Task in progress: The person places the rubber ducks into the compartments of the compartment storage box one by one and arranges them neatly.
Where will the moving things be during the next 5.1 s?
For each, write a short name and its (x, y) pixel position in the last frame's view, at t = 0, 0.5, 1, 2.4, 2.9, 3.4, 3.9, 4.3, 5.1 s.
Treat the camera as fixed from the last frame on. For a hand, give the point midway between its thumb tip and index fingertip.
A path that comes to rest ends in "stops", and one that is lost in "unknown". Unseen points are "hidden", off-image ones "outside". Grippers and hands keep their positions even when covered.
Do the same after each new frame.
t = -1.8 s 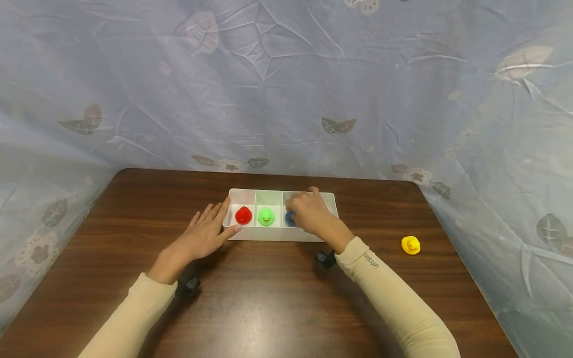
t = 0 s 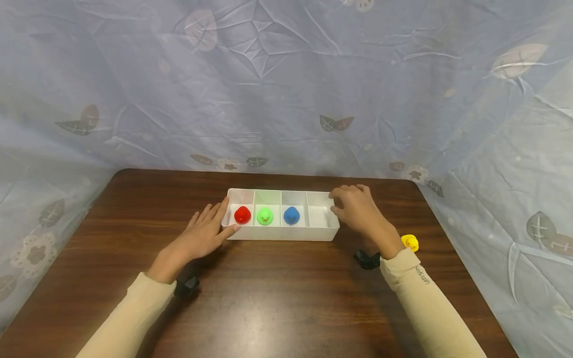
yellow rubber duck: (409, 243) (409, 243) (409, 243) (409, 242) (408, 237) (396, 222) (384, 214) (374, 210) (354, 202)
right hand: (329, 203) (352, 208) (388, 219) (407, 242) (405, 237) (392, 222) (380, 215) (372, 211) (352, 203)

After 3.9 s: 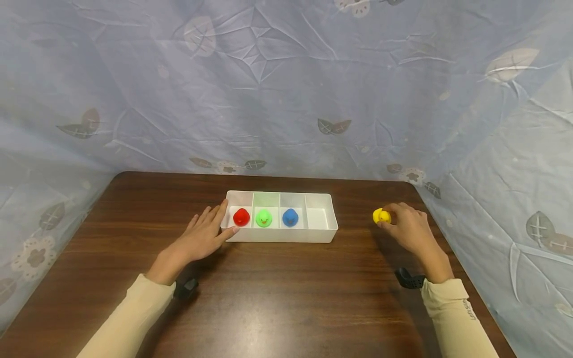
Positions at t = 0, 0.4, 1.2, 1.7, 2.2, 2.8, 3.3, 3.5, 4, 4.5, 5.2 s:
yellow rubber duck: (381, 216) (372, 212) (352, 204) (336, 200) (323, 201) (315, 206) (315, 207) (316, 218) (316, 218) (316, 218) hidden
right hand: (378, 217) (370, 213) (351, 205) (333, 202) (319, 203) (313, 208) (312, 209) (314, 209) (315, 210) (312, 217) unknown

